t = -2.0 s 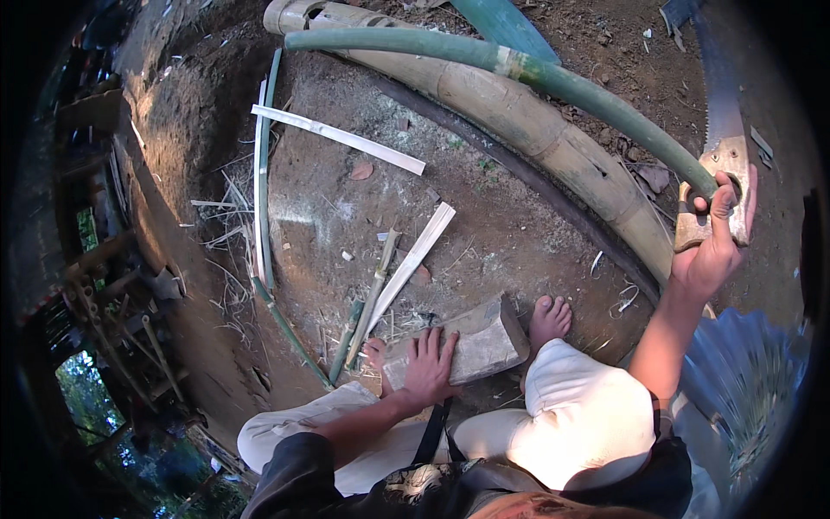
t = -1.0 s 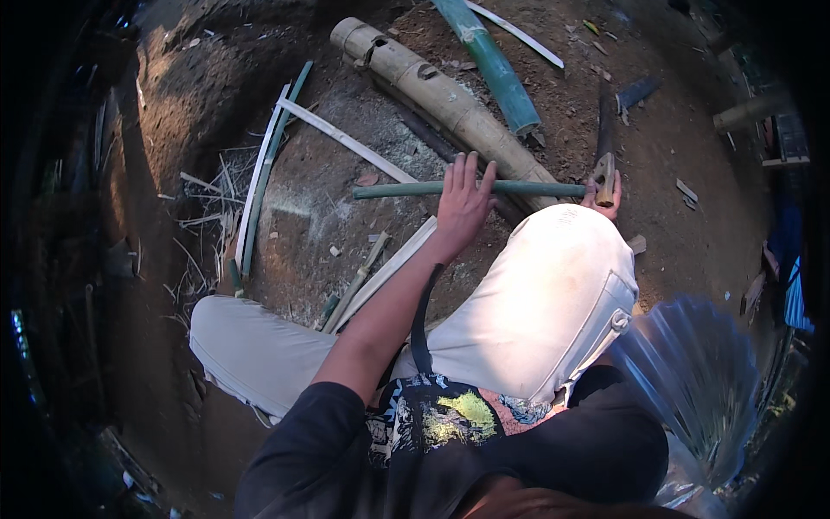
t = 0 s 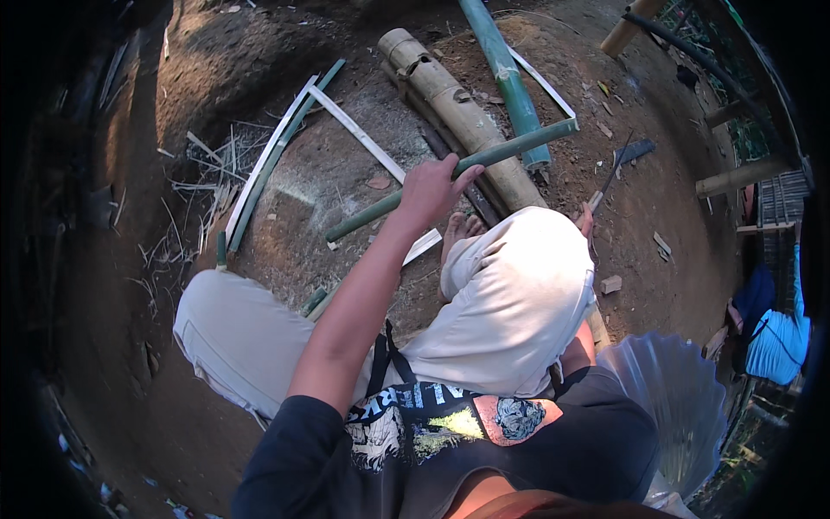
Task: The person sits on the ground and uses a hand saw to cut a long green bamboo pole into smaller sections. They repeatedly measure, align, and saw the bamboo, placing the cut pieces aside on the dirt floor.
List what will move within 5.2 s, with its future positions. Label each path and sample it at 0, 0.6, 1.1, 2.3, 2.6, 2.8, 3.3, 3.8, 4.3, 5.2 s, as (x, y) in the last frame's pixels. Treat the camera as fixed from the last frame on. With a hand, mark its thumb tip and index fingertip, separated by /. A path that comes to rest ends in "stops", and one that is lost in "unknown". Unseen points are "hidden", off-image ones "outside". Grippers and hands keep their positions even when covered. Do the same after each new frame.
thin green bamboo stick: (451, 173) (463, 155) (466, 153) (455, 153) (448, 164) (452, 165) (447, 165) (457, 134) (490, 140) (502, 161)
hand saw with wooden handle: (606, 186) (602, 206) (625, 141) (572, 197) (586, 195) (585, 200) (588, 210) stops
long thick green bamboo pole: (499, 58) (499, 58) (499, 58) (499, 58) (499, 58) (499, 58) (510, 92) (560, 108) (523, 34) (523, 34)
left hand: (478, 173)/(452, 176) (477, 158)/(447, 161) (479, 154)/(450, 159) (466, 155)/(447, 154) (467, 169)/(447, 162) (471, 172)/(451, 167) (466, 167)/(447, 165) (479, 144)/(461, 135) (510, 165)/(499, 144) (541, 218)/(552, 202)
right hand: (575, 216)/(586, 206) (579, 226)/(587, 220) (611, 165)/(615, 157) (565, 231)/(584, 217) (574, 223)/(596, 210) (562, 231)/(578, 214) (525, 159)/(549, 143) (567, 148)/(584, 131) (535, 225)/(541, 207) (550, 243)/(554, 231)

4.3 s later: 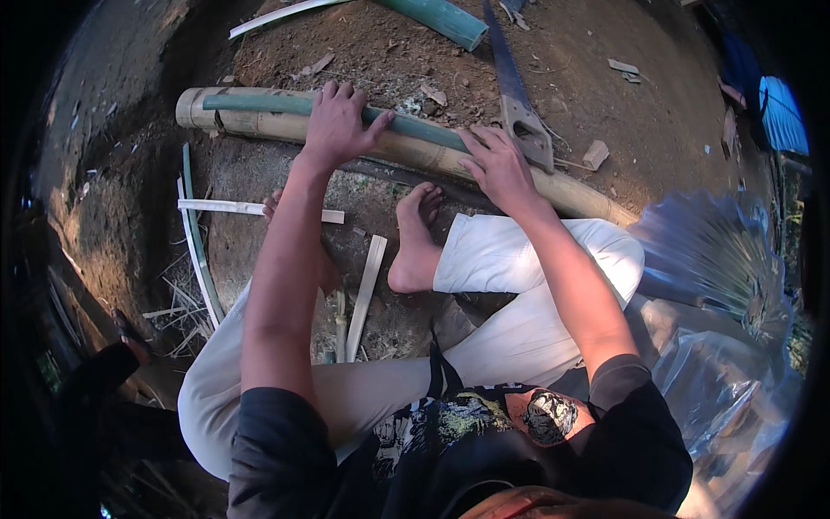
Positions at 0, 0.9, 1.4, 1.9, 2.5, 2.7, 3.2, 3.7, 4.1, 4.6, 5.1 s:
thin green bamboo stick: (344, 110) (372, 124) (380, 123) (404, 154) (464, 164) (468, 167) (478, 160) (488, 167) stops
hand saw with wooden handle: (514, 93) (514, 93) (513, 106) (626, 139) (601, 216) (575, 215) (568, 224) (564, 238) (567, 223) (572, 237) (561, 236)
left hand: (387, 117)/(359, 103) (466, 141)/(465, 113) (478, 143)/(470, 128) (509, 156)/(502, 141) (547, 183)/(545, 167) (548, 182)/(544, 168) (553, 177)/(543, 161) (556, 180)/(545, 166) (557, 176)/(552, 165) (558, 194)/(555, 175) (558, 184)/(552, 170)
right hand: (464, 155)/(457, 132) (496, 160)/(490, 146) (518, 173)/(528, 153) (636, 207)/(634, 208) (587, 265)/(584, 275) (560, 266)/(560, 279) (551, 277)/(549, 285) (546, 286)/(544, 294) (549, 277)/(549, 283) (553, 285)/(551, 290) (541, 282)/(541, 287)

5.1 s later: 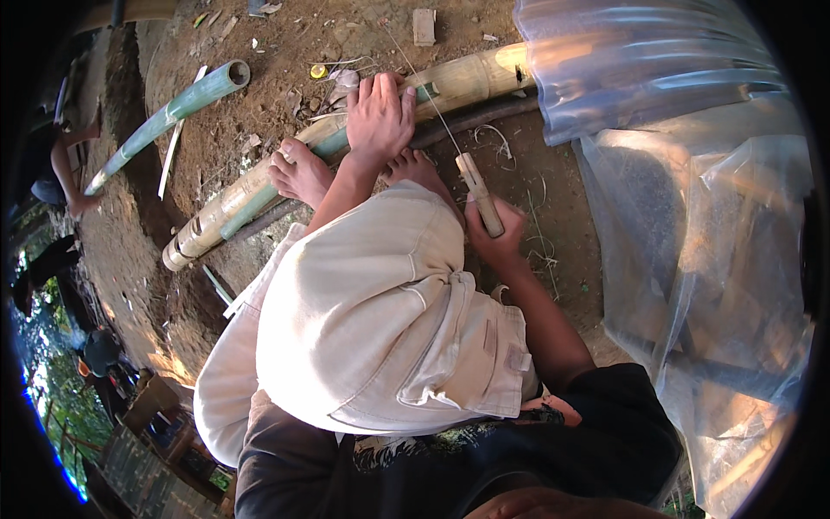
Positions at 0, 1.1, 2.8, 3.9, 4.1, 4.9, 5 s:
hand saw with wooden handle: (453, 139) (450, 118) (450, 131) (469, 157) (444, 112) (442, 119) (458, 150)
right hand: (468, 202)/(473, 206) (464, 186)/(470, 197) (461, 194)/(463, 196) (465, 194)/(466, 194) (459, 185)/(460, 184) (458, 198)/(461, 196) (462, 207)/(465, 208)

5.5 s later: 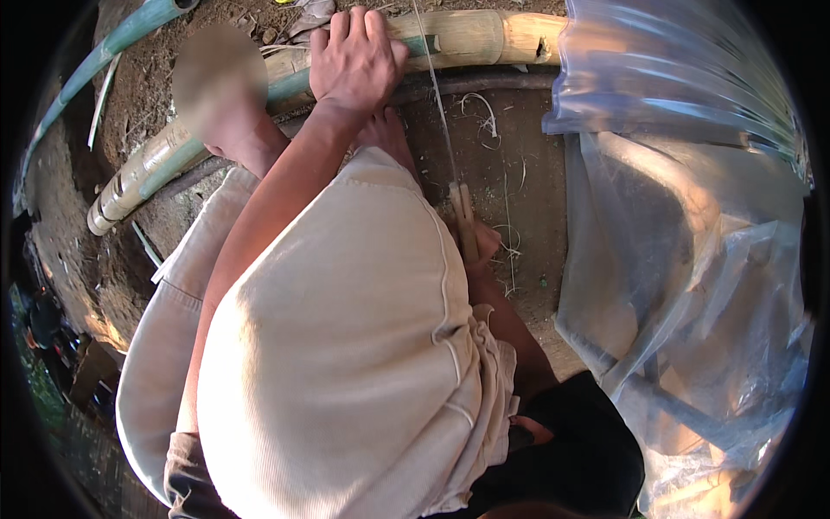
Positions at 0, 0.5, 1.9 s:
hand saw with wooden handle: (450, 153) (448, 106) (437, 85)
right hand: (436, 191)/(440, 196) (439, 188)/(442, 189) (438, 164)/(443, 171)

